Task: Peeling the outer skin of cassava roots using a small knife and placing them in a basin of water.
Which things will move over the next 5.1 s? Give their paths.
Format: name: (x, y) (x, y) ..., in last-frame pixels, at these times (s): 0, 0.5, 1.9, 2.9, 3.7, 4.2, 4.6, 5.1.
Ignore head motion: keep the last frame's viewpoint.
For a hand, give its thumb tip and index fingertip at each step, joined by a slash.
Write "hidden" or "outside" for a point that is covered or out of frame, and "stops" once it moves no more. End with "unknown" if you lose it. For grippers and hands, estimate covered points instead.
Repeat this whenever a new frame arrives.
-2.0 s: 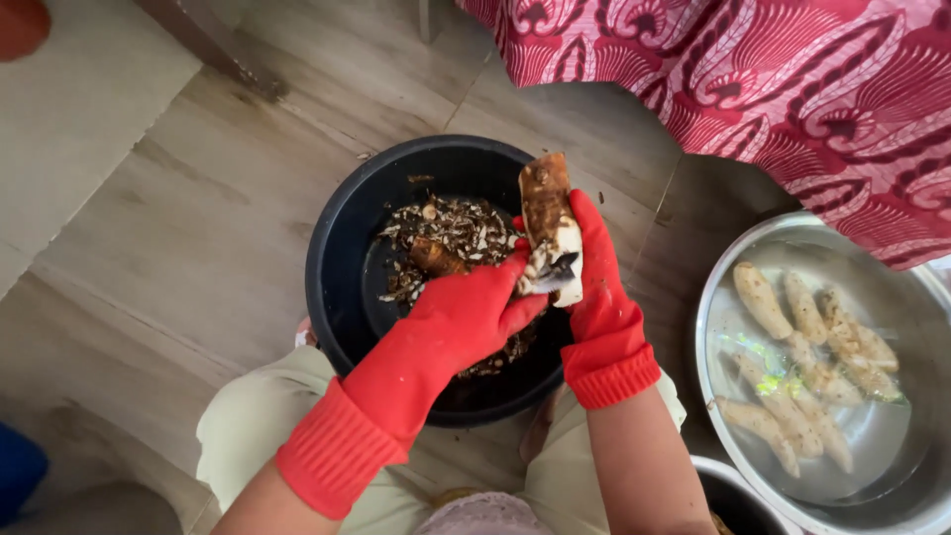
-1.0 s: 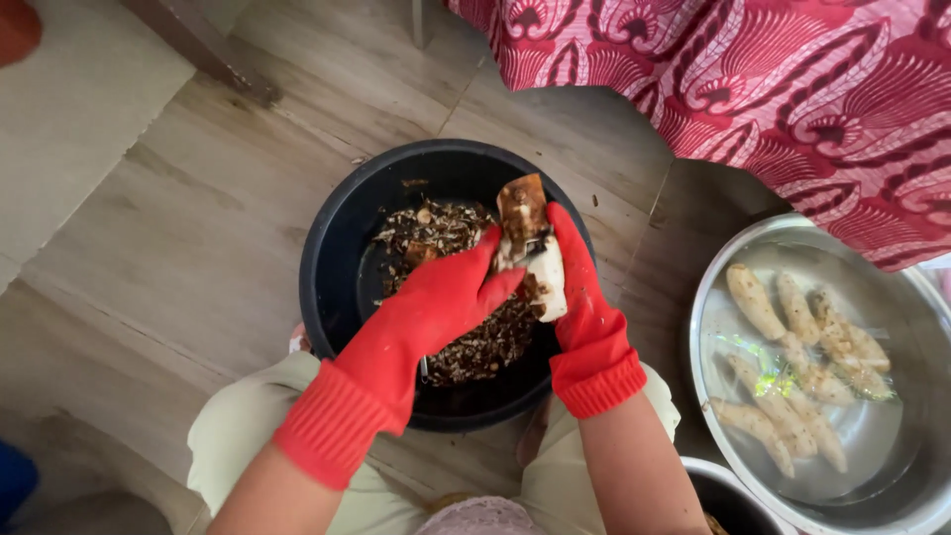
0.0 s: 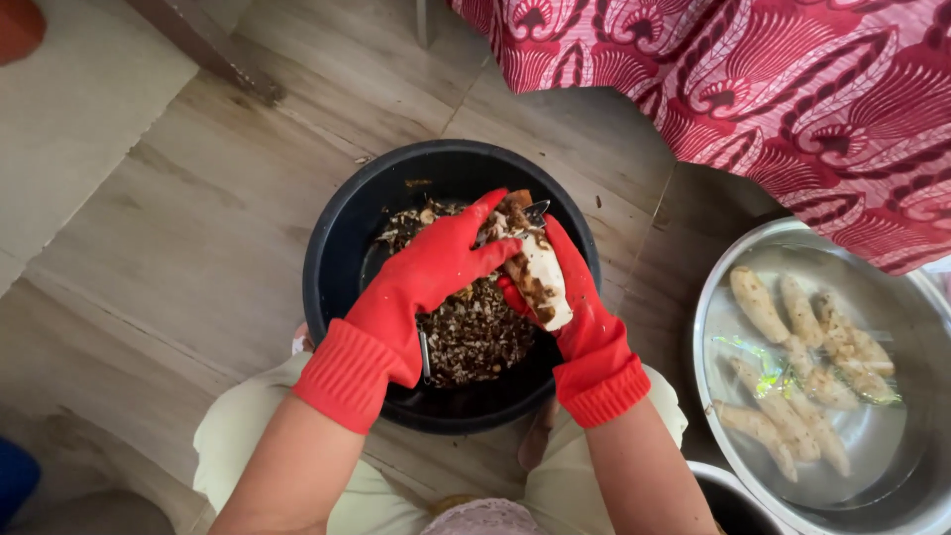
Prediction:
partly peeled cassava root: (536, 263) (536, 277) (548, 279) (561, 259) (550, 265) (557, 270) (549, 287) (540, 287)
yellow-handled peeler knife: (505, 226) (502, 241) (505, 225) (523, 272) (520, 262) (516, 261) (479, 230) (483, 224)
left hand: (517, 243)/(502, 193) (519, 254)/(499, 206) (517, 238)/(511, 204) (519, 285)/(522, 228) (528, 268)/(511, 220) (522, 270)/(512, 219) (497, 233)/(493, 203) (503, 235)/(493, 191)
right hand: (542, 231)/(514, 230) (530, 246)/(514, 241) (564, 234)/(515, 255) (570, 262)/(573, 228) (541, 292)/(564, 237) (548, 285)/(564, 239) (551, 284)/(558, 247) (557, 274)/(553, 246)

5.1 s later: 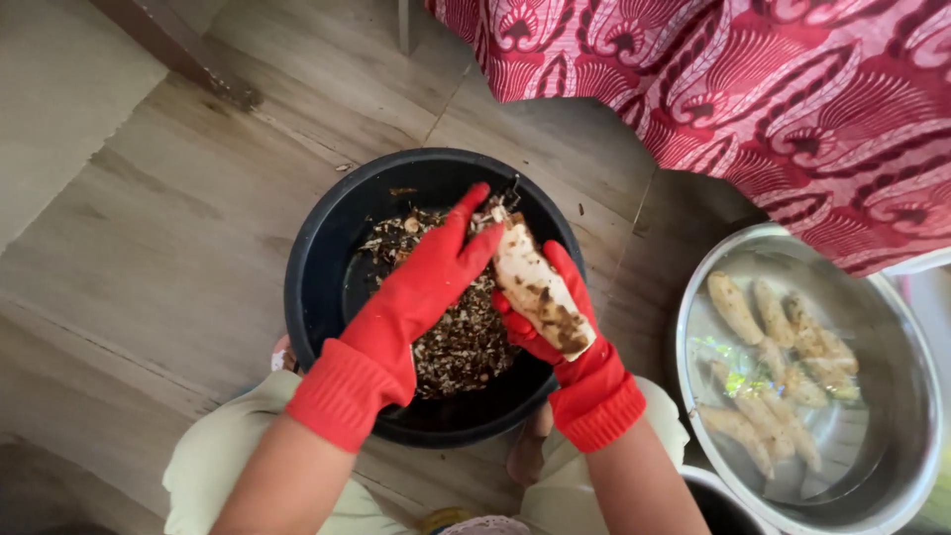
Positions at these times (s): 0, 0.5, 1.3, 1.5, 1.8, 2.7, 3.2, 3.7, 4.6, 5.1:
partly peeled cassava root: (536, 285) (543, 281) (582, 232) (553, 247) (528, 267) (536, 281) (543, 286) (538, 291) (534, 294) (532, 300)
yellow-handled peeler knife: (484, 220) (493, 235) (481, 325) (457, 281) (455, 210) (498, 268) (477, 228) (469, 234) (507, 265) (493, 262)
left hand: (506, 230)/(493, 187) (509, 255)/(493, 200) (519, 268)/(522, 293) (500, 240)/(498, 246) (493, 207)/(470, 187) (516, 270)/(493, 281) (497, 247)/(469, 253) (496, 246)/(475, 259) (487, 261)/(484, 221) (505, 265)/(494, 229)
right hand: (554, 272)/(548, 244) (559, 256)/(542, 239) (628, 218)/(568, 199) (624, 236)/(586, 211) (566, 266)/(520, 262) (568, 268)/(531, 289) (572, 266)/(530, 283) (574, 270)/(533, 287) (562, 283)/(522, 303) (566, 287)/(522, 311)

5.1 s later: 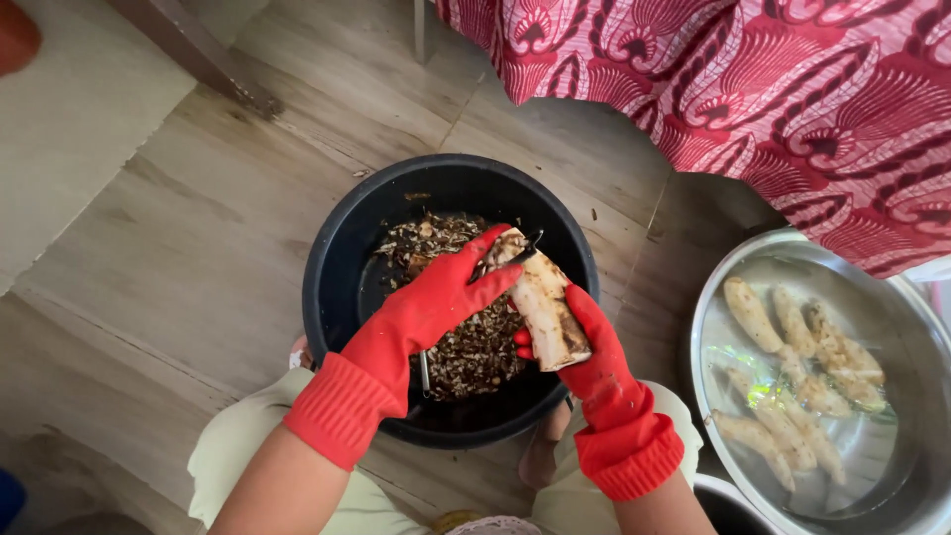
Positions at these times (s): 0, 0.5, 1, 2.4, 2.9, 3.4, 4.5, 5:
partly peeled cassava root: (542, 300) (550, 294) (550, 292) (544, 293) (539, 278) (562, 258) (575, 256) (575, 249)
yellow-handled peeler knife: (504, 260) (500, 257) (493, 243) (500, 243) (524, 272) (540, 275) (552, 292) (562, 258)
left hand: (516, 262)/(505, 228) (527, 265)/(505, 229) (507, 261)/(487, 213) (515, 257)/(502, 227) (545, 269)/(530, 225) (535, 279)/(535, 223) (558, 311)/(547, 254) (574, 273)/(548, 226)
right hand: (576, 287)/(532, 311) (584, 280)/(537, 299) (586, 282)/(539, 297) (576, 289)/(538, 280) (565, 266)/(524, 263) (540, 313)/(587, 238) (610, 227)/(562, 244) (551, 283)/(573, 226)

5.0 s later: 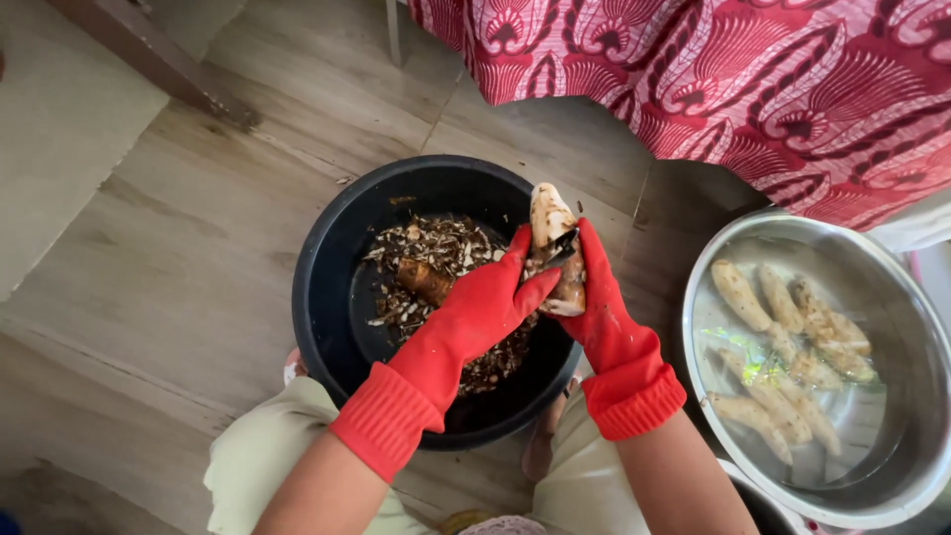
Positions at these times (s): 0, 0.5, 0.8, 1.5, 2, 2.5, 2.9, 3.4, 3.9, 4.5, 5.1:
partly peeled cassava root: (557, 250) (546, 251) (542, 263) (549, 243) (536, 261) (533, 272) (543, 251) (524, 258) (533, 258) (532, 253) (522, 255)
yellow-handled peeler knife: (544, 260) (528, 287) (505, 234) (516, 270) (509, 237) (499, 236) (526, 285) (503, 241) (511, 259) (519, 280) (479, 247)
left hand: (557, 275)/(529, 229) (537, 298)/(519, 250) (525, 248)/(492, 217) (533, 279)/(514, 228) (519, 256)/(494, 218) (516, 251)/(487, 218) (538, 301)/(513, 251) (527, 246)/(500, 232) (528, 272)/(498, 227) (534, 291)/(504, 247) (517, 240)/(491, 229)
right hand: (535, 286)/(554, 226) (527, 250)/(524, 241) (531, 247)/(520, 260) (567, 238)/(531, 249) (554, 229)/(516, 254) (550, 252)/(524, 262) (551, 248)/(529, 251) (546, 244)/(526, 225) (545, 225)/(540, 211) (542, 230)/(537, 213) (539, 253)/(519, 238)

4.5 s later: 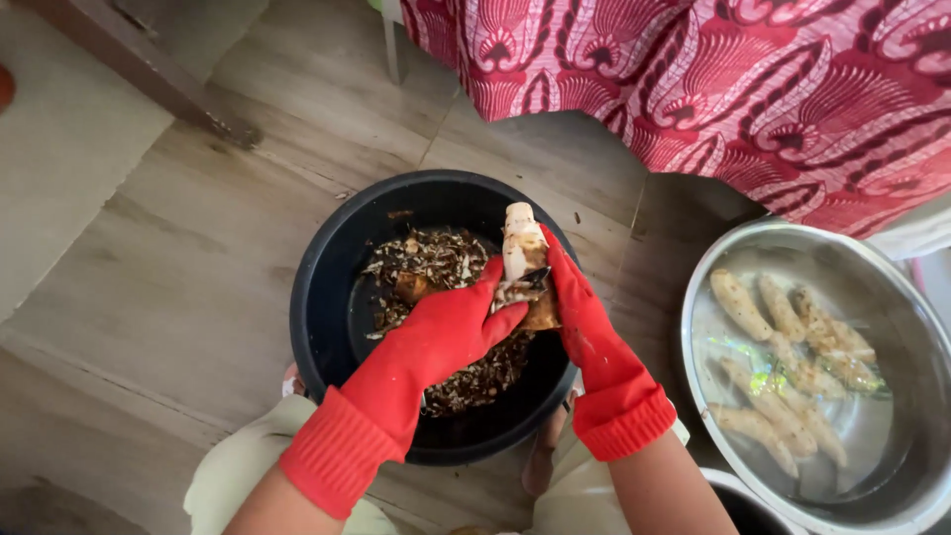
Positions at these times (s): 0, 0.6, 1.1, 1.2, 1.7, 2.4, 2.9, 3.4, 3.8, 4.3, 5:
partly peeled cassava root: (528, 266) (518, 267) (543, 240) (539, 233) (503, 229) (508, 217) (502, 218) (508, 216) stops
yellow-handled peeler knife: (514, 293) (474, 260) (455, 236) (463, 231) (451, 197) (492, 239) (463, 180) (465, 215) (507, 239) (492, 213) (504, 230)
left hand: (528, 305)/(500, 259) (511, 254)/(487, 242) (473, 247)/(466, 245) (473, 247)/(465, 246) (465, 191)/(453, 202) (491, 242)/(481, 232) (467, 178)/(456, 200) (474, 214)/(456, 213) (494, 236)/(485, 230) (493, 215)/(480, 209) (499, 233)/(488, 225)
right hand: (537, 243)/(532, 226) (535, 265)/(515, 250) (576, 223)/(518, 231) (570, 213)/(515, 225) (529, 205)/(494, 217) (530, 200)/(511, 205) (521, 199)/(505, 198) (534, 199)/(517, 204) (528, 200)/(514, 204) (523, 198)/(505, 199) (531, 195)/(515, 200)

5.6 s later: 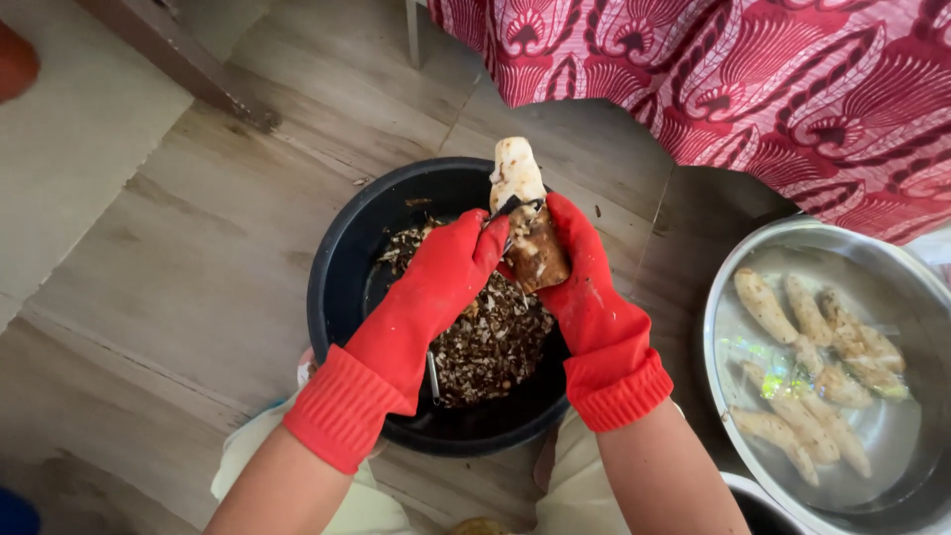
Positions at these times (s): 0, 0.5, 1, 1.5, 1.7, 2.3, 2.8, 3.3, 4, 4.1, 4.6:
yellow-handled peeler knife: (499, 217) (504, 238) (522, 267) (516, 236) (517, 250) (517, 245) (531, 264) (472, 246) (496, 181) (520, 210) (504, 186)
left hand: (502, 231)/(493, 220) (532, 249)/(507, 236) (550, 280)/(515, 257) (557, 299)/(502, 230) (562, 287)/(512, 240) (554, 280)/(508, 234) (559, 277)/(525, 256) (476, 217)/(471, 213) (495, 195)/(493, 204) (518, 211)/(504, 214) (505, 199)/(489, 200)
right hand: (544, 202)/(529, 202) (550, 215)/(538, 197) (550, 194)/(533, 202) (561, 207)/(541, 202) (573, 214)/(554, 209) (566, 197)/(540, 200) (565, 200)/(545, 212) (548, 211)/(527, 220) (555, 218)/(545, 219) (556, 218)/(548, 219) (549, 217)/(540, 219)

